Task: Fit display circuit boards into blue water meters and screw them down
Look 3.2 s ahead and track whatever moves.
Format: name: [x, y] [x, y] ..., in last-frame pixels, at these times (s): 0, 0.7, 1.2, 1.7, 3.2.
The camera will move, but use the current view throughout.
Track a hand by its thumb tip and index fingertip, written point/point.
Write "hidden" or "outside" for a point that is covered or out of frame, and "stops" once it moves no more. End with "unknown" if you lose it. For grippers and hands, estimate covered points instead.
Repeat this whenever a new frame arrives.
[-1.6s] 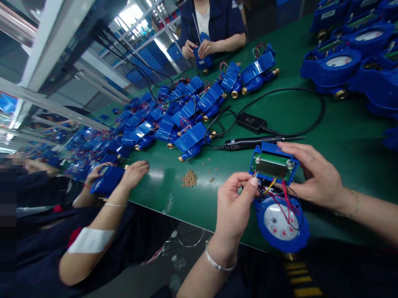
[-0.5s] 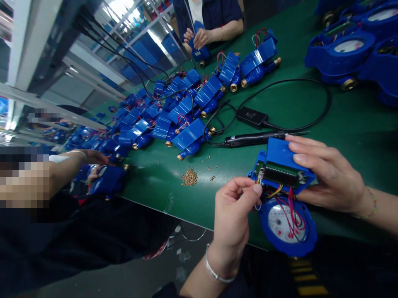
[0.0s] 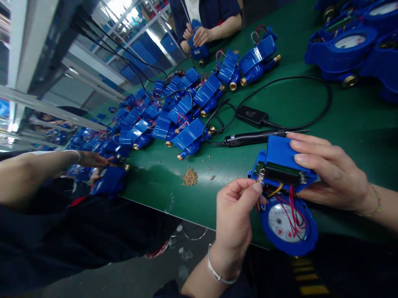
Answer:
left hand: [261, 185]/[261, 189] [259, 181]/[262, 192] [264, 181]/[263, 187] [267, 179]/[271, 192] [263, 189]/[263, 195]
right hand: [291, 188]/[300, 160] [294, 185]/[303, 164] [293, 186]/[303, 161] [293, 186]/[304, 162] [284, 187]/[282, 151]

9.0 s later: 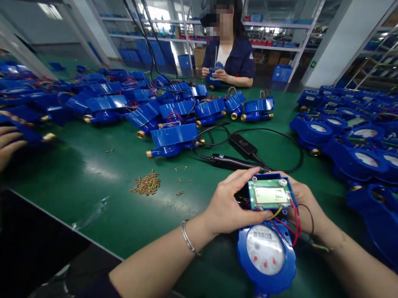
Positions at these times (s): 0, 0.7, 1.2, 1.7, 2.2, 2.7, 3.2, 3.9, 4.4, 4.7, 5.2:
display circuit board in blue housing: [271, 194] [273, 194] [266, 188] [258, 182] [254, 177] stops
left hand: [272, 215]/[263, 168] [271, 222]/[264, 162] [268, 211]/[260, 166] [258, 201]/[254, 165] [252, 192]/[246, 163] [249, 190]/[248, 164] [252, 192]/[247, 161] [254, 193]/[251, 167] [253, 195]/[250, 170] [252, 192]/[250, 166] [254, 193]/[251, 165]
right hand: [266, 203]/[256, 197] [269, 208]/[259, 196] [271, 199]/[258, 189] [279, 240]/[270, 229] [268, 208]/[268, 207] [269, 201]/[270, 208] [271, 195]/[271, 202] [264, 193]/[263, 195] [266, 192]/[263, 197] [265, 193]/[262, 198] [267, 190]/[264, 198]

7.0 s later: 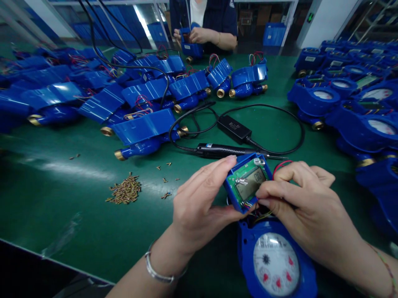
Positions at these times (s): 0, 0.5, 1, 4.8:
display circuit board in blue housing: [249, 183] [242, 185] [249, 194] hidden
left hand: [247, 199]/[236, 164] [240, 200]/[231, 169] [260, 220]/[240, 168] unknown
right hand: [263, 191]/[258, 197] [257, 197]/[250, 201] [265, 203]/[258, 215] unknown

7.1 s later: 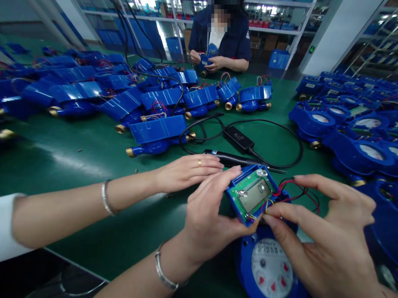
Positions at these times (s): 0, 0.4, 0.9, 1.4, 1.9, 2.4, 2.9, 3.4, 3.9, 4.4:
display circuit board in blue housing: [252, 193] [252, 194] [253, 194] [253, 194] [254, 192] [254, 192] [253, 199] [256, 204] stops
left hand: [256, 209]/[241, 174] [260, 213]/[243, 173] [258, 210]/[242, 170] [257, 210]/[244, 173] [263, 215]/[245, 174] [263, 215]/[246, 175] [266, 223]/[242, 176] [269, 228]/[246, 178] [272, 231]/[248, 177] [277, 238]/[250, 177]
right hand: [274, 215]/[269, 212] [272, 213]/[267, 205] [275, 205]/[262, 208] [274, 208]/[264, 207] [275, 203]/[264, 205] [270, 204]/[261, 207] [270, 211]/[270, 212] [277, 217]/[270, 222] [268, 223]/[269, 221] [270, 207]/[272, 220]

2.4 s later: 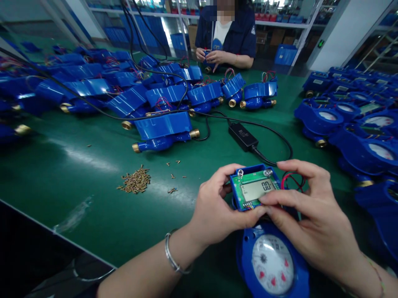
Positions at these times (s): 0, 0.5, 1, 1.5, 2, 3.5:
display circuit board in blue housing: [256, 189] [256, 195] [258, 200] [260, 198] [259, 198] [262, 205]
left hand: [265, 211]/[249, 171] [267, 219]/[245, 172] [270, 224]/[249, 174] [274, 227]/[250, 174] [278, 233]/[252, 174] [277, 234]/[258, 180]
right hand: [272, 200]/[263, 203] [272, 208]/[272, 209] [279, 214]/[271, 218] [269, 219]/[271, 217] [272, 204]/[274, 217] [282, 221]/[279, 223]

